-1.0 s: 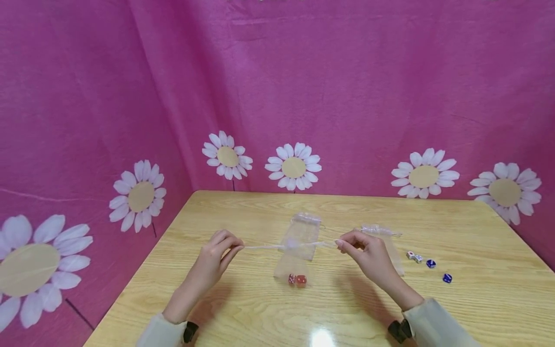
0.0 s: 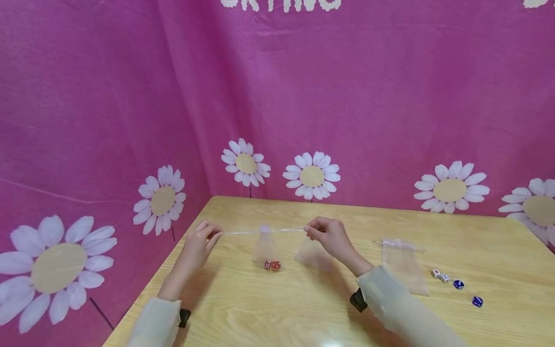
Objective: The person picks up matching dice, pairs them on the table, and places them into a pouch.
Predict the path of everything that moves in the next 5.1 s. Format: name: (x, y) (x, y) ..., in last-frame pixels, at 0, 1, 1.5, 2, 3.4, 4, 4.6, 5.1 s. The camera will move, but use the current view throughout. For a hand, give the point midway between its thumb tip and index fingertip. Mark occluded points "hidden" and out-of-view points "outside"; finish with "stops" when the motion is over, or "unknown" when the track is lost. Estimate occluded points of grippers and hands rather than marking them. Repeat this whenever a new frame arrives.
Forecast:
left hand: (229, 231) (244, 219) (253, 215) (295, 223) (327, 259) stops
right hand: (307, 227) (308, 224) (306, 222) (320, 237) (387, 263) (454, 269) (468, 292) (473, 298)

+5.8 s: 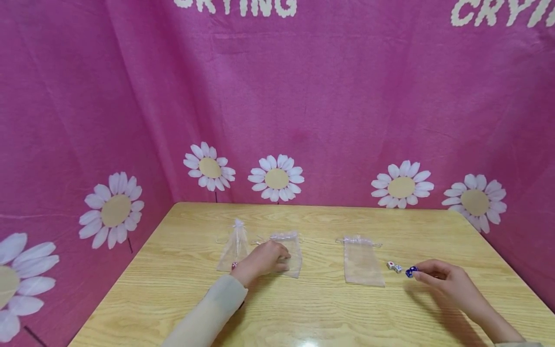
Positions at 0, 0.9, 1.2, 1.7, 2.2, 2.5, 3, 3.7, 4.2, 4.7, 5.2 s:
blue die: (414, 271) (339, 273) (328, 285) (319, 312) (321, 326) stops
right hand: (410, 267) (339, 270) (328, 283) (319, 309) (320, 323) (321, 324) (331, 306) (381, 270) (406, 264) (405, 269) (404, 270)

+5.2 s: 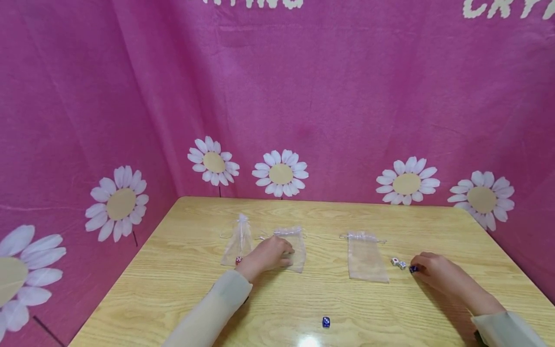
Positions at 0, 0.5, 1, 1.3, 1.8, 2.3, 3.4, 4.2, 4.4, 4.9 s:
sheer white drawstring pouch: (293, 249) (293, 249) (293, 249) (293, 249) (293, 249) (293, 249) (294, 251) (306, 250) (309, 253) (316, 258)
blue die: (414, 269) (418, 263) (409, 268) (392, 275) (362, 287) (341, 316) (339, 322) stops
left hand: (296, 254) (295, 254) (296, 254) (296, 254) (296, 254) (296, 254) (291, 256) (304, 250) (307, 252) (311, 256)
right hand: (409, 267) (414, 261) (405, 266) (390, 271) (361, 285) (340, 312) (340, 298) (339, 282) (339, 281) (338, 274)

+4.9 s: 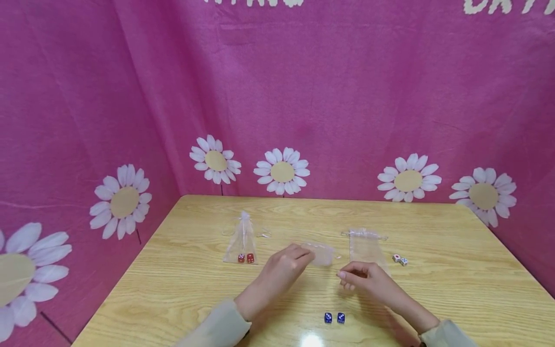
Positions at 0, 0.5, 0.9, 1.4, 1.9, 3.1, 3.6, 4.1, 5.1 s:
sheer white drawstring pouch: (317, 254) (328, 262) (330, 266) (326, 269) (322, 266) (314, 268) (312, 266) (310, 264) (309, 260)
left hand: (313, 253) (321, 263) (325, 273) (311, 236) (302, 229) (300, 262) (299, 265) (298, 268) (296, 261)
right hand: (340, 270) (341, 262) (341, 257) (341, 249) (338, 251) (326, 264) (330, 264) (328, 263) (344, 252)

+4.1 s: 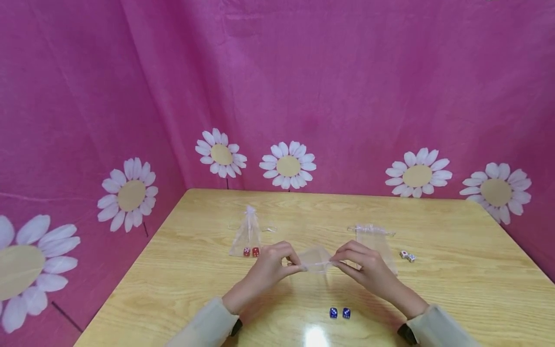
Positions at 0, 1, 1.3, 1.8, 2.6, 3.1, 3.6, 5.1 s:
blue die: (346, 313) (346, 313) (346, 313) (346, 313) (347, 311) (354, 270) (341, 261) hidden
right hand: (334, 259) (350, 249) (357, 255) (346, 286) (345, 308) (352, 270) (341, 258) (341, 254)

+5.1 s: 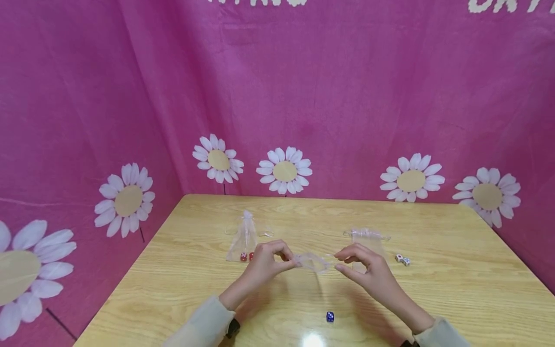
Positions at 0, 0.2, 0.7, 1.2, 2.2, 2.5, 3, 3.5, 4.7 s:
sheer white drawstring pouch: (312, 263) (312, 262) (313, 263) (314, 263) (316, 267) (316, 267) (318, 269) (319, 272) (313, 267)
blue die: (330, 317) (330, 317) (330, 317) (330, 315) (333, 267) (331, 266) hidden hidden hidden
right hand: (337, 258) (343, 261) (331, 290) (328, 313) (335, 265) (330, 263) (331, 265) (334, 260) (339, 253)

